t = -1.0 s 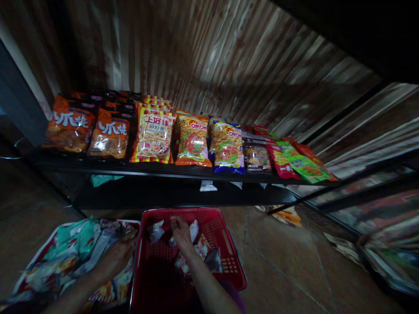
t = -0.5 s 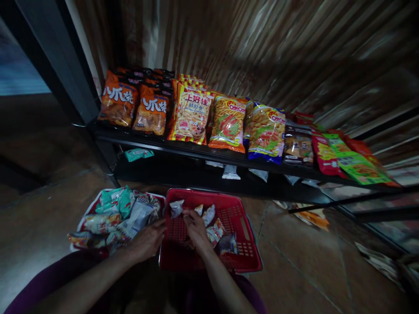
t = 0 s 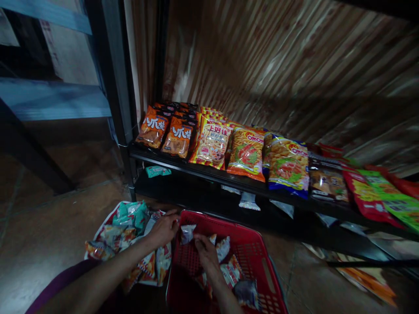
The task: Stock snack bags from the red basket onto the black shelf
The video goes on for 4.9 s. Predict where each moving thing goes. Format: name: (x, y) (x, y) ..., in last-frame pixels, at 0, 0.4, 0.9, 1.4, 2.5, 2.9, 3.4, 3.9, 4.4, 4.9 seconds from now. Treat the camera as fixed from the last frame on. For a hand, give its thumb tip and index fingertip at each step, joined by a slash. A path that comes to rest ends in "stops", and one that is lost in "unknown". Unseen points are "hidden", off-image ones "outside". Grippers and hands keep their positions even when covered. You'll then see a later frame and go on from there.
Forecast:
small teal snack packet: (158, 171) (158, 171) (158, 171) (158, 171) (158, 171) (158, 171) (159, 175) (172, 185) (176, 216) (188, 222)
left hand: (175, 225)/(181, 223) (177, 218)/(181, 212) (148, 225)/(152, 215) (158, 253)/(167, 232) (161, 244)/(169, 227) (169, 234)/(175, 220) (166, 231)/(170, 222) (163, 202)/(161, 191) (175, 207)/(173, 208) (189, 209)/(187, 208)
right hand: (198, 240)/(193, 237) (180, 241)/(175, 241) (177, 234)/(181, 227) (179, 236)/(178, 228) (185, 221)/(184, 215) (163, 183)/(161, 174) (164, 180)/(160, 176) (174, 185)/(173, 187) (185, 214)/(185, 210) (203, 206)/(201, 207)

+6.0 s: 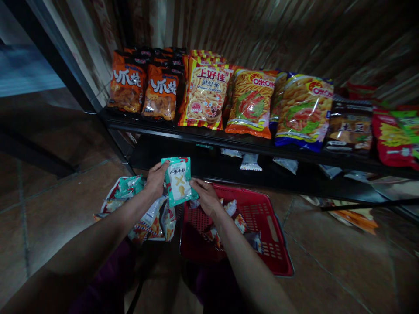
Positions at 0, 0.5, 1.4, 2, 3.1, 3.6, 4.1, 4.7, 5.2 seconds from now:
small teal snack packet: (179, 181) (177, 177) (185, 169) (184, 164) (181, 165) (175, 167) (169, 168) stops
left hand: (173, 161)/(169, 165) (169, 158)/(167, 162) (180, 176)/(182, 172) (183, 180)/(183, 166) (180, 174)/(175, 156) (175, 160)/(176, 160) (158, 155)/(164, 156) stops
right hand: (190, 182)/(187, 180) (188, 181)/(187, 180) (193, 176)/(193, 175) (191, 179)/(194, 174) (189, 180)/(190, 173) (186, 188)/(177, 178) (182, 190)/(183, 174) (180, 185)/(180, 184) (190, 180)/(191, 181)

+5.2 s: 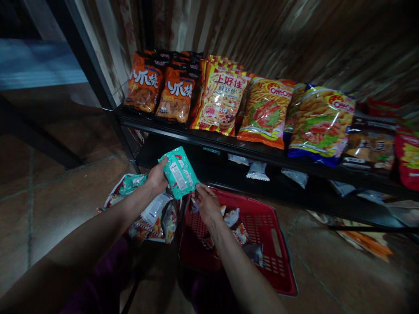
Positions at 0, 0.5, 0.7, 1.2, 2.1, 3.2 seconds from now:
small teal snack packet: (179, 172) (181, 177) (182, 179) (183, 177) (190, 177) (179, 177)
left hand: (168, 157)/(175, 159) (171, 160)/(178, 163) (173, 161)/(180, 164) (172, 160)/(182, 165) (183, 167)/(183, 165) (177, 183)/(174, 178)
right hand: (197, 184)/(198, 185) (194, 186)/(194, 175) (189, 189)/(189, 176) (176, 200)/(182, 178) (190, 187)/(194, 172) (181, 190)/(183, 182)

